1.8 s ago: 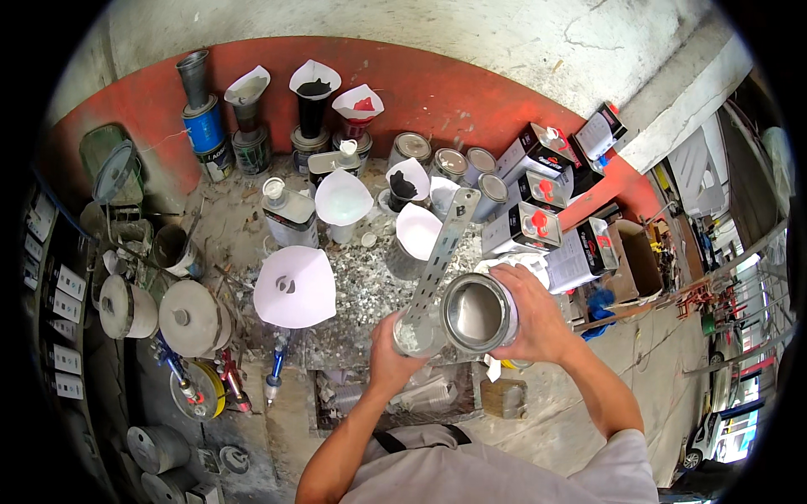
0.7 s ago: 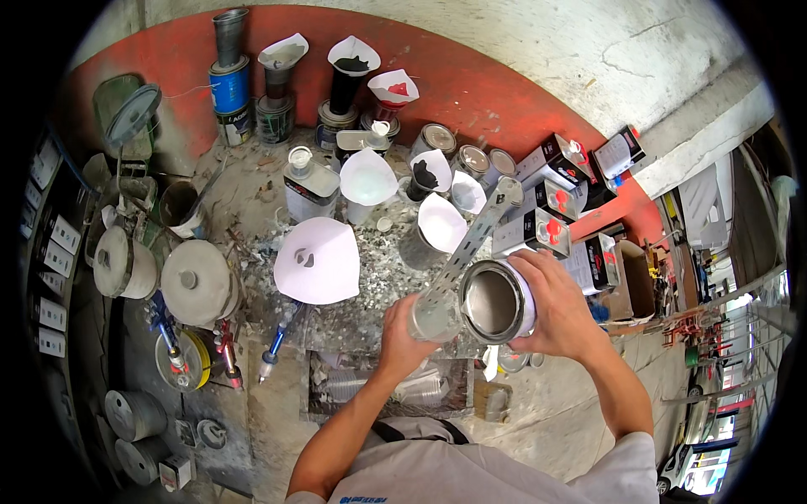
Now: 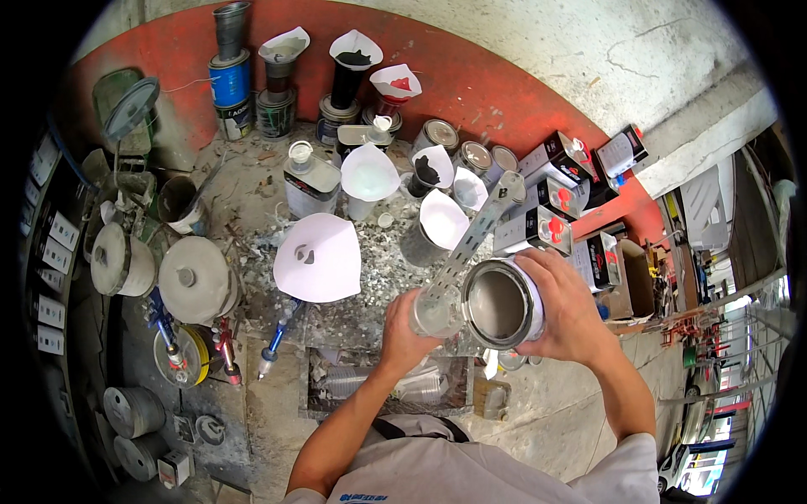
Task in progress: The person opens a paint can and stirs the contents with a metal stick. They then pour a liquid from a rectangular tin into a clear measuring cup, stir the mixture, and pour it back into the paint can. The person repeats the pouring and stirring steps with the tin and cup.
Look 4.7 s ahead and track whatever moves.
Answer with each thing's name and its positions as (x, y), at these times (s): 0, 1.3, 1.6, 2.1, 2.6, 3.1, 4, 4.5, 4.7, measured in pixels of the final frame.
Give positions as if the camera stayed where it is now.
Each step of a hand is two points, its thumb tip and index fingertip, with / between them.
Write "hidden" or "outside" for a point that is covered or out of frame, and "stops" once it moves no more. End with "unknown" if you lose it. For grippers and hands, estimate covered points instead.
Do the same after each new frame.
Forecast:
open round metal paint can: (502, 304) (472, 302) (414, 276) stops
clear plastic measuring cup: (438, 311) (393, 334) (351, 369) (372, 363) (405, 362) (405, 358) (414, 358) (419, 357) (422, 359)
perforated metal stirring stick: (473, 239) (404, 263) (336, 310) (383, 302) (487, 322) (506, 357) (508, 356) (491, 378) (525, 369)
left hand: (443, 336)/(421, 290) (412, 351)/(382, 312) (379, 384)/(341, 348) (393, 381)/(365, 340) (414, 384)/(401, 339) (421, 380)/(402, 338) (423, 378)/(409, 335) stops
right hand: (521, 343)/(521, 260) (459, 346)/(479, 285) (399, 311)/(428, 265) (430, 325)/(447, 278) (473, 347)/(471, 338) (481, 368)/(477, 356) (482, 368)/(476, 347) (472, 380)/(465, 362) (489, 375)/(485, 354)

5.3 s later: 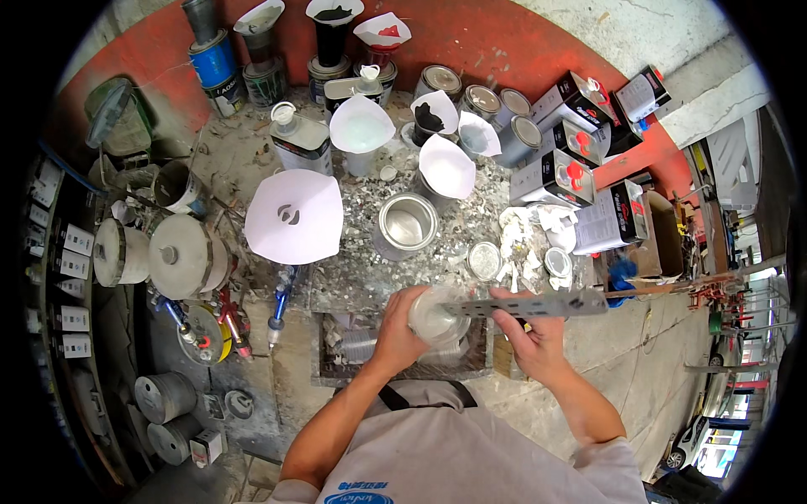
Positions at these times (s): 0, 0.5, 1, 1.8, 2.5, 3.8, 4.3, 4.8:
clear plastic measuring cup: (439, 316) (441, 314) (487, 293) (518, 252) (482, 310) (471, 311) (458, 328) (371, 339)
perforated metal stirring stick: (523, 305) (584, 311) (653, 231) (673, 206) (596, 295) (638, 317) (529, 283) (352, 266)
left hand: (443, 332)/(425, 289) (449, 333)/(427, 282) (471, 346)/(483, 272) (524, 322)/(529, 235) (485, 340)/(471, 276) (487, 339)/(468, 275) (456, 352)/(450, 299) (395, 361)/(361, 314)
right hand: (502, 315)/(502, 289) (652, 314)/(649, 285) (676, 234)/(656, 196) (688, 216)/(660, 196) (651, 290)/(642, 270) (612, 328)/(615, 303) (508, 308)/(510, 295) (429, 273)/(446, 227)

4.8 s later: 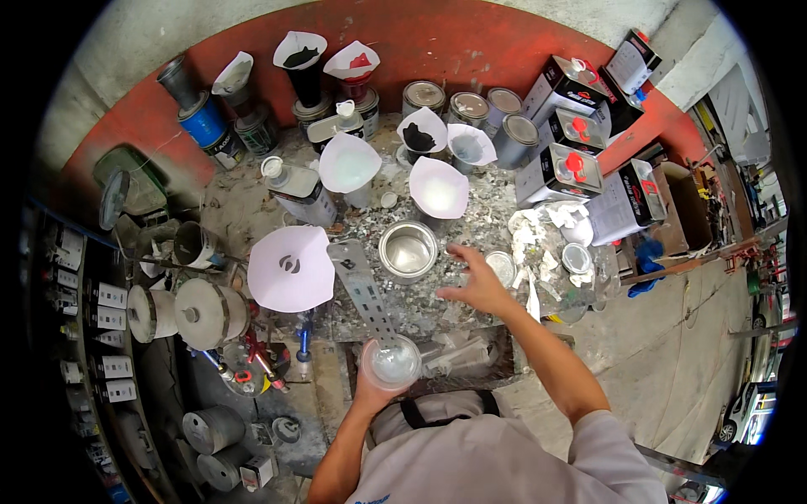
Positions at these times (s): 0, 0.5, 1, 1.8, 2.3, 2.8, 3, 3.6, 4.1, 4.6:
open round metal paint can: (409, 252) (409, 252) (409, 253) (421, 268) (450, 277) (420, 261) stops
clear plastic measuring cup: (391, 363) (380, 370) (391, 360) (399, 340) (409, 319) (369, 373) (368, 378) (369, 379) (376, 384) (372, 388)
perforated metal stirring stick: (364, 296) (340, 315) (369, 297) (389, 272) (398, 245) (322, 322) (311, 327) (300, 332) (308, 338) (304, 339)
left hand: (416, 382)/(379, 340) (402, 385)/(371, 350) (414, 375)/(381, 338) (419, 354)/(383, 318) (428, 337)/(392, 300) (396, 384)/(352, 355) (396, 391)/(349, 358) (395, 394)/(346, 352) (405, 396)/(360, 363) (401, 400)/(355, 366)
right hand: (439, 293)/(451, 245) (407, 291)/(431, 236) (420, 292)/(441, 234) (433, 302)/(443, 237) (475, 309)/(473, 234) (410, 295)/(438, 239) (437, 300)/(454, 248) (554, 279)/(556, 276) (509, 275)/(511, 275) (508, 280)/(513, 278)

